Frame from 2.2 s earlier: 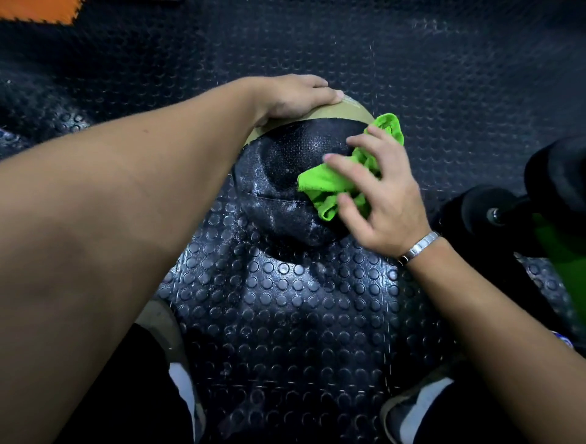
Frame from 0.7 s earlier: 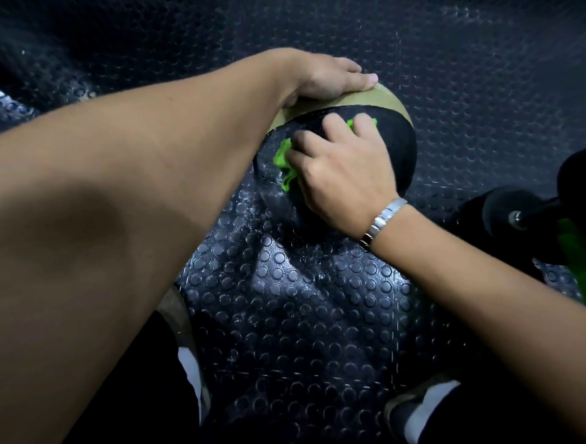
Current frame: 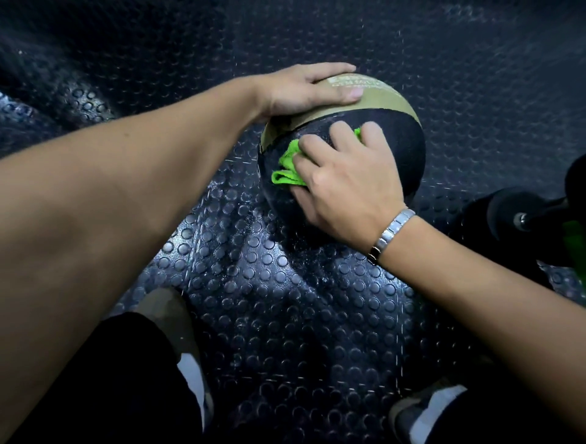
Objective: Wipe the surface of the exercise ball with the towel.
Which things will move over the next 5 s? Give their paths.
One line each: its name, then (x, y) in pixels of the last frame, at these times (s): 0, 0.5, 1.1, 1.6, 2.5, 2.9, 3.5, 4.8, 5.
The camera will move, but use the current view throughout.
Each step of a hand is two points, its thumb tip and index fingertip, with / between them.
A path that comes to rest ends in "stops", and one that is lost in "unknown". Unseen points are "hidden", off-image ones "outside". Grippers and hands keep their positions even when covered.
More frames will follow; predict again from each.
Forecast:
black and olive medicine ball: (342, 156) (339, 156) (341, 157) (346, 159) (348, 165) (352, 168) (358, 140) (338, 114) (338, 114)
bright green towel: (293, 165) (280, 152) (301, 158) (331, 151) (355, 185) (423, 174) (491, 190) (411, 136) (411, 147)
left hand: (365, 97)/(359, 72) (338, 114)/(347, 83) (346, 117)/(353, 84) (362, 116)/(370, 84) (371, 119)/(381, 86) (374, 118)/(383, 87) (414, 99)/(394, 67) (377, 51)/(369, 43) (381, 55)/(373, 42)
right hand: (307, 169)/(316, 164) (289, 145)/(298, 150) (242, 185)/(250, 190) (282, 193)/(289, 195) (347, 190)/(354, 171) (421, 159)/(427, 143) (511, 168)/(508, 166) (409, 136)/(408, 118) (418, 137)/(415, 119)

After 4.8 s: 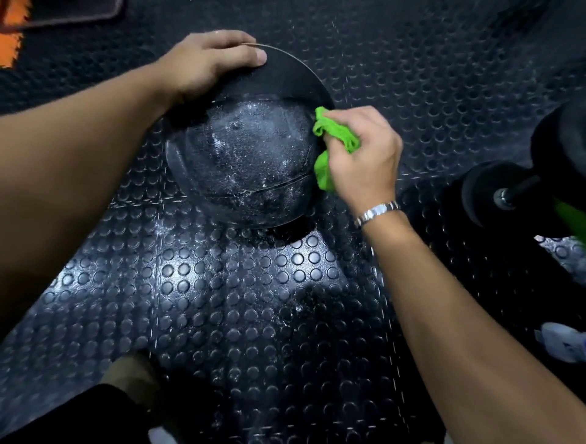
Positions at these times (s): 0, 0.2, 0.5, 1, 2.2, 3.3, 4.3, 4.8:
black and olive medicine ball: (252, 136) (251, 136) (250, 140) (254, 140) (254, 141) (260, 141) (266, 144) (271, 142)
bright green towel: (333, 143) (337, 155) (337, 163) (326, 138) (306, 184) (288, 144) (280, 129) (258, 164)
left hand: (265, 60)/(263, 52) (269, 64)/(266, 50) (268, 68)/(264, 51) (280, 63)/(275, 47) (273, 66)/(268, 52) (293, 59)/(283, 43) (306, 60)/(289, 42) (314, 59)/(294, 40)
right hand: (332, 143)/(324, 124) (342, 142)/(332, 123) (343, 160)/(330, 142) (323, 143)/(309, 121) (311, 179)/(298, 165) (291, 140)/(281, 127) (284, 126)/(275, 120) (271, 172)/(268, 168)

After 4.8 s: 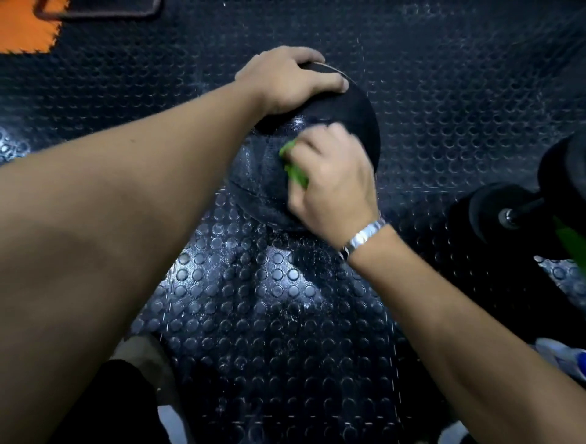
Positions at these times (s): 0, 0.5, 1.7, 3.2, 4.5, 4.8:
bright green towel: (294, 165) (312, 188) (320, 171) (272, 150) (256, 159) (267, 170)
left hand: (354, 77)/(334, 57) (358, 79)/(334, 57) (314, 96)/(305, 76) (330, 85)/(316, 82) (329, 79)/(308, 84) (308, 90)/(291, 69)
right hand: (305, 173)/(302, 169) (314, 182)/(315, 180) (318, 174)/(322, 155) (270, 151)/(280, 157) (263, 155)/(271, 162) (267, 155)/(278, 159)

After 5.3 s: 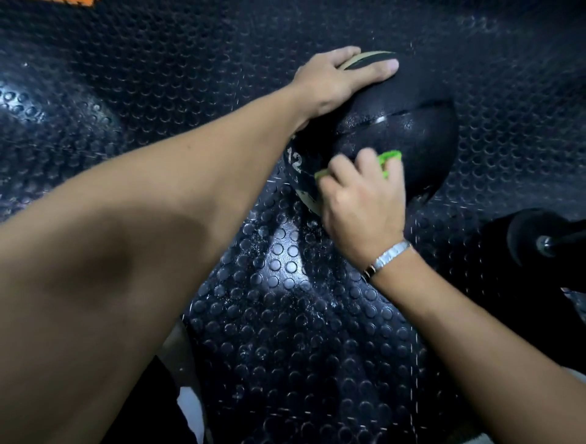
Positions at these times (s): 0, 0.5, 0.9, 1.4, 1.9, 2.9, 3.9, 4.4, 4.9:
black and olive medicine ball: (372, 136) (380, 136) (361, 147) (356, 148) (345, 133) (332, 100) (336, 102) (343, 100) (346, 98)
bright green towel: (386, 160) (392, 121) (420, 160) (378, 223) (415, 244) (411, 132) (409, 133) (412, 142) (383, 151)
left hand: (404, 72)/(367, 58) (417, 75)/(379, 58) (367, 93)/(354, 68) (429, 112)/(392, 77) (409, 104)/(363, 47) (390, 39)/(365, 16) (403, 21)/(371, 13) (413, 30)/(385, 30) (420, 24)/(390, 29)
right hand: (335, 175)/(338, 183) (340, 141)/(341, 155) (402, 154)/(403, 148) (369, 221)/(372, 212) (439, 208)/(433, 209) (411, 110)/(410, 104) (393, 128)/(394, 125) (406, 129)/(406, 126) (389, 135)/(386, 136)

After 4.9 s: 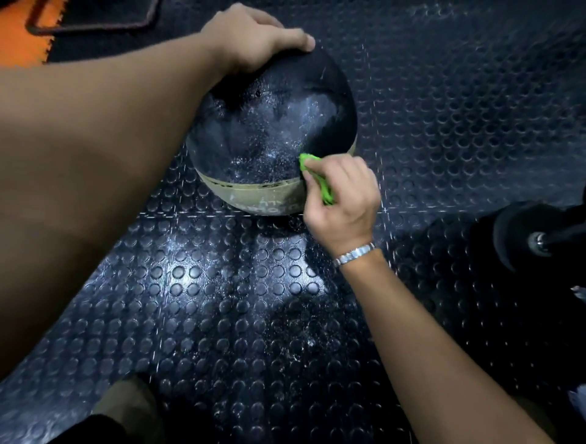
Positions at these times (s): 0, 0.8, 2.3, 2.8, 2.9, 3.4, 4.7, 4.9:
bright green towel: (318, 179) (351, 111) (306, 118) (294, 150) (302, 112) (264, 172) (321, 170) (267, 146)
left hand: (324, 38)/(303, 45) (319, 37)/(299, 45) (297, 46)/(286, 27) (295, 49)/(283, 25) (301, 48)/(286, 26) (301, 60)/(290, 34) (292, 29)/(279, 12) (302, 24)/(288, 7)
right hand: (321, 161)/(318, 163) (337, 117)/(335, 112) (297, 116)/(295, 112) (293, 128)/(292, 128) (295, 110)/(296, 107) (272, 158)/(270, 156) (231, 161)/(241, 162) (204, 173)/(218, 178)

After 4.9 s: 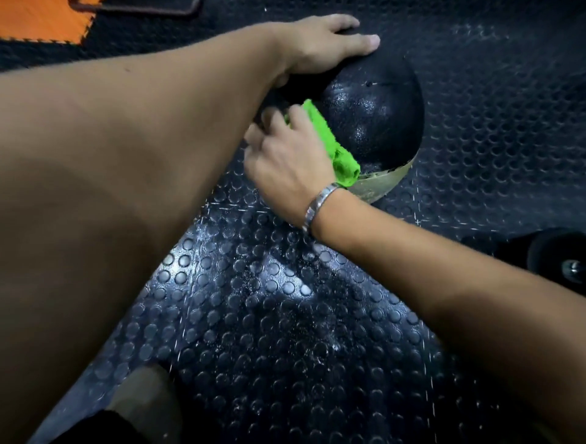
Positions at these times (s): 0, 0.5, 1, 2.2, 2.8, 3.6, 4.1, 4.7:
black and olive medicine ball: (337, 124) (336, 122) (334, 126) (344, 160) (330, 324) (320, 380) (346, 389) (359, 390)
bright green towel: (330, 146) (318, 130) (347, 152) (490, 210) (476, 374) (484, 387) (427, 385) (396, 362)
left hand: (385, 29)/(365, 11) (372, 43)/(357, 21) (370, 43)/(355, 23) (372, 129)/(360, 70) (310, 426)/(325, 380) (331, 416)/(271, 326) outside/(325, 397) outside
right hand: (264, 166)/(275, 173) (237, 135)/(237, 128) (338, 182)/(328, 180) (493, 176)/(503, 163) (437, 352)/(441, 333) (448, 368)/(479, 359) (404, 412)/(398, 373) (384, 351)/(378, 328)

